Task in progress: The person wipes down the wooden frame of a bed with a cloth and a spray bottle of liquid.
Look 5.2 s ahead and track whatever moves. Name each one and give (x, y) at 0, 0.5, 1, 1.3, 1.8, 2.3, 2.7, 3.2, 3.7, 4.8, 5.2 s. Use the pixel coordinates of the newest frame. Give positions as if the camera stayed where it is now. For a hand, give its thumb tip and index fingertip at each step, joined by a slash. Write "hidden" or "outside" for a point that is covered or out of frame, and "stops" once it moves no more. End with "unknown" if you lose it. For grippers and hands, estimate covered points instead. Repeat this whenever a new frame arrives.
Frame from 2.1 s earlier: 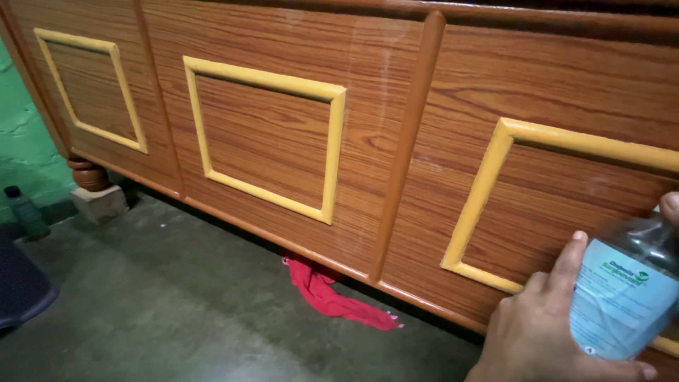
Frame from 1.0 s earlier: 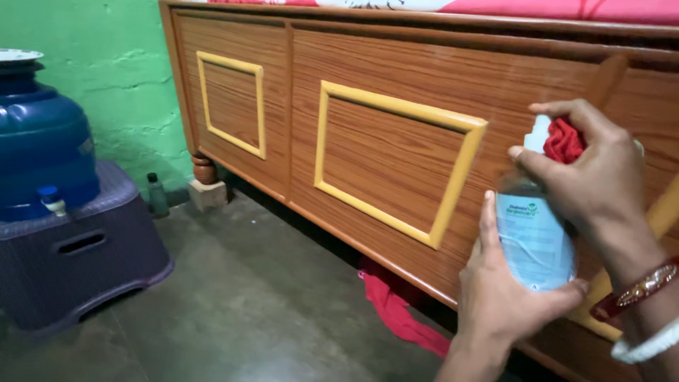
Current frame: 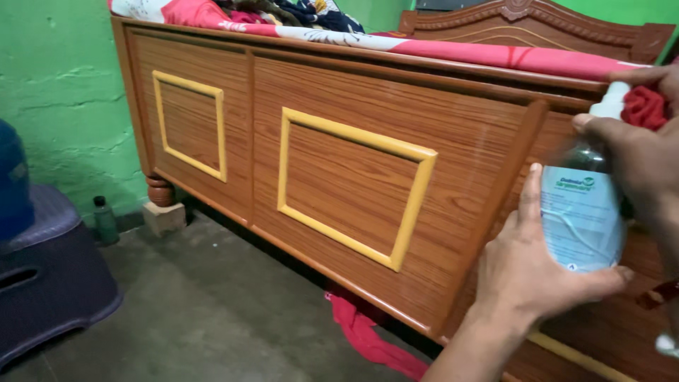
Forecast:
clear spray bottle with blue label: (585, 199) (594, 222) (510, 309) (516, 324) outside outside outside outside outside outside hidden
small bunched red cloth: (644, 108) (672, 150) (558, 257) (599, 289) outside outside hidden hidden outside outside hidden
left hand: (623, 278)/(517, 172) (624, 315)/(527, 203) (537, 332)/(497, 224) (558, 371)/(498, 241) outside outside outside outside outside outside unknown
right hand: (578, 118)/(618, 81) (609, 153)/(646, 111) (510, 251)/(533, 214) (552, 277)/(573, 246) outside outside unknown

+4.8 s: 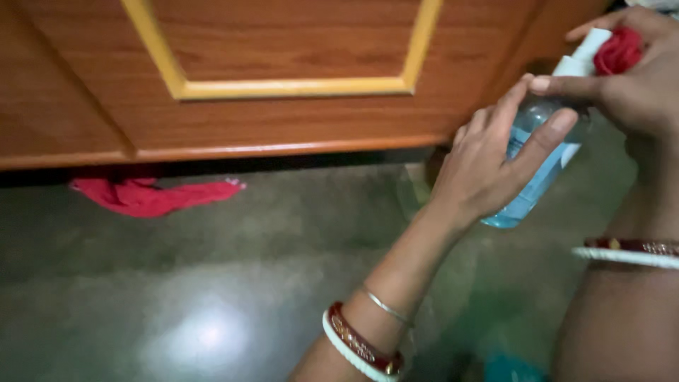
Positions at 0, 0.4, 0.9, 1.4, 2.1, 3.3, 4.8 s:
clear spray bottle with blue label: (541, 146) (586, 182) (545, 218) (535, 228) hidden hidden hidden
small bunched red cloth: (617, 51) (632, 106) (561, 170) (566, 165) outside hidden outside
left hand: (566, 124)/(518, 80) (604, 146)/(561, 132) (561, 183)/(546, 180) (558, 192)/(535, 184) unknown
right hand: (538, 84)/(576, 37) (587, 131)/(599, 110) (544, 181)/(545, 173) (534, 168)/(550, 171) outside outside outside

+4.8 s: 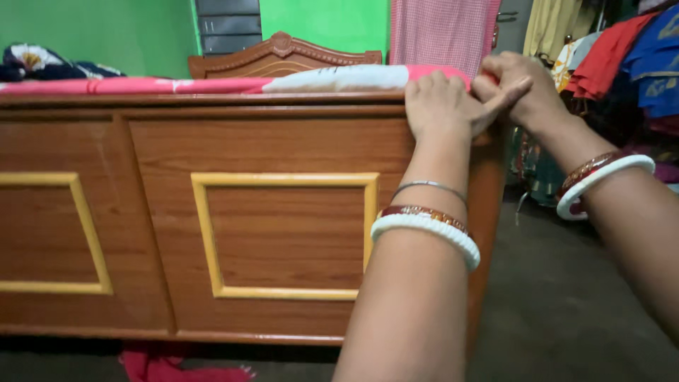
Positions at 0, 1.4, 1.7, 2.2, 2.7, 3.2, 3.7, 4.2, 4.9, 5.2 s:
small bunched red cloth: (488, 77) (501, 95) (521, 130) (506, 128) (506, 135) (513, 128) (533, 70) (534, 58) (509, 100) (494, 163)
left hand: (529, 97)/(450, 92) (532, 119)/(462, 107) (523, 136)/(491, 75) (522, 154)/(499, 100) (522, 153)/(499, 95) (524, 155)/(501, 94) (525, 161)/(500, 92) (532, 161)/(499, 95) (516, 160)/(490, 100) (511, 160)/(488, 103)
right hand: (479, 88)/(486, 82) (491, 89)/(498, 89) (512, 148)/(534, 113) (492, 145)/(509, 104) (487, 152)/(499, 113) (493, 147)/(510, 105) (529, 80)/(560, 39) (541, 65)/(544, 42) (482, 128)/(498, 86) (471, 192)/(481, 150)

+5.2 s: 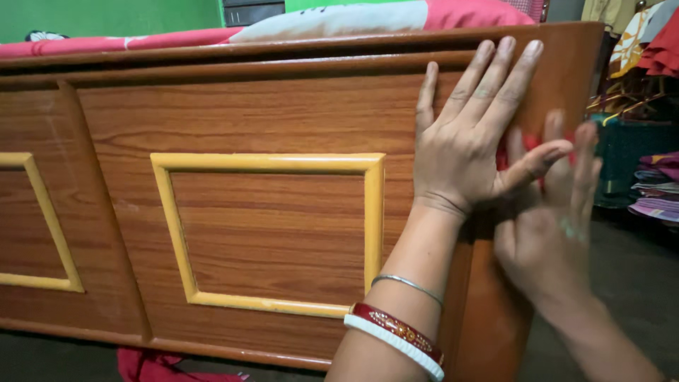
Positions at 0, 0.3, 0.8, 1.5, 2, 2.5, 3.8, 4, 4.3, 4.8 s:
small bunched red cloth: (536, 151) (551, 98) (542, 178) (599, 198) (563, 220) (614, 12) (570, 76) (568, 103) (547, 147) (595, 51)
left hand: (567, 145)/(527, 48) (568, 142)/(529, 47) (568, 144)/(533, 52) (633, 154)/(581, 42) (599, 130)/(561, 45) (580, 154)/(548, 55) (568, 161)/(546, 57) (569, 164)/(546, 63) (570, 171)/(545, 71) (576, 173)/(548, 70)
right hand: (498, 195)/(514, 129) (505, 135)/(526, 68) (502, 208)/(514, 144) (532, 220)/(571, 157) (515, 235)/(581, 174) (567, 39)/outside (524, 90)/(579, 19) (527, 129)/(586, 57) (506, 177)/(568, 107) (554, 72)/outside

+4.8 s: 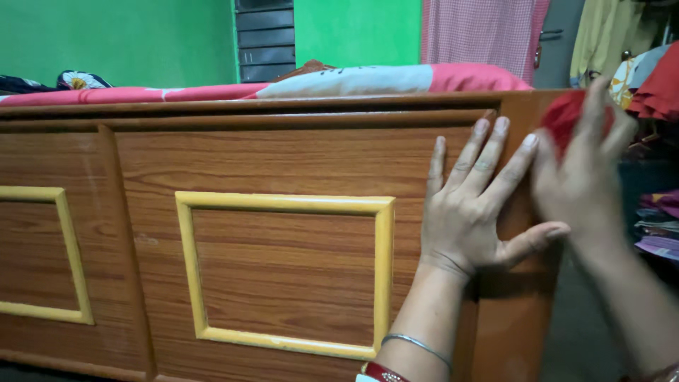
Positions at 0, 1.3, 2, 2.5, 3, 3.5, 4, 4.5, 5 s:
small bunched red cloth: (573, 120) (533, 203) (535, 265) (537, 304) (536, 305) (558, 339) (543, 357) (547, 367) outside
left hand: (567, 231)/(531, 138) (565, 223)/(525, 137) (584, 275)/(552, 205) (576, 291)/(546, 223) (576, 291)/(543, 224) (577, 294)/(544, 225) (578, 293)/(545, 226) (574, 292)/(542, 225) (522, 338)/(521, 294)
right hand: (539, 137)/(605, 80) (504, 236)/(531, 181) (501, 339)/(513, 292) (523, 328)/(559, 286) (519, 332)/(557, 296) (530, 335)/(566, 305) (529, 362)/(567, 326) (537, 372)/(553, 342) outside/(546, 362)

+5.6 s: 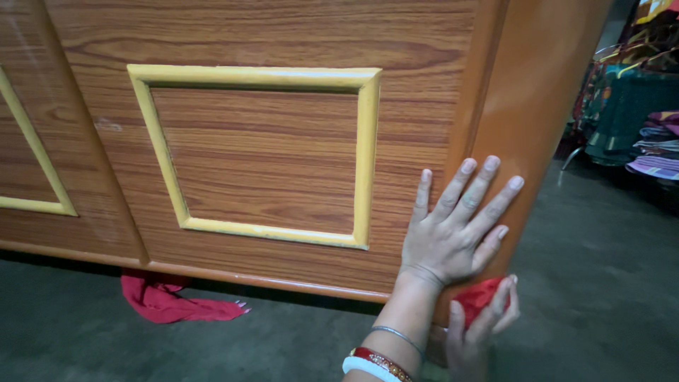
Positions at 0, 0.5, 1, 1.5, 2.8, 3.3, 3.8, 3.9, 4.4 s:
small bunched red cloth: (481, 299) (490, 293) (468, 297) (493, 243) (536, 150) (592, 27) (557, 118) (579, 66) outside
left hand: (503, 224)/(517, 182) (511, 233)/(517, 183) (522, 141)/(534, 80) (541, 160)/(539, 84) (557, 196)/(547, 92) (560, 195)/(554, 92) (605, 74)/outside (600, 88)/outside (583, 107)/outside
right hand: (456, 305)/(506, 287) (463, 293)/(521, 273) (437, 302)/(489, 274) (459, 248)/(523, 215) (500, 168)/(558, 118) (549, 85)/(633, 5) (515, 146)/(588, 68) (536, 106)/(622, 22) outside

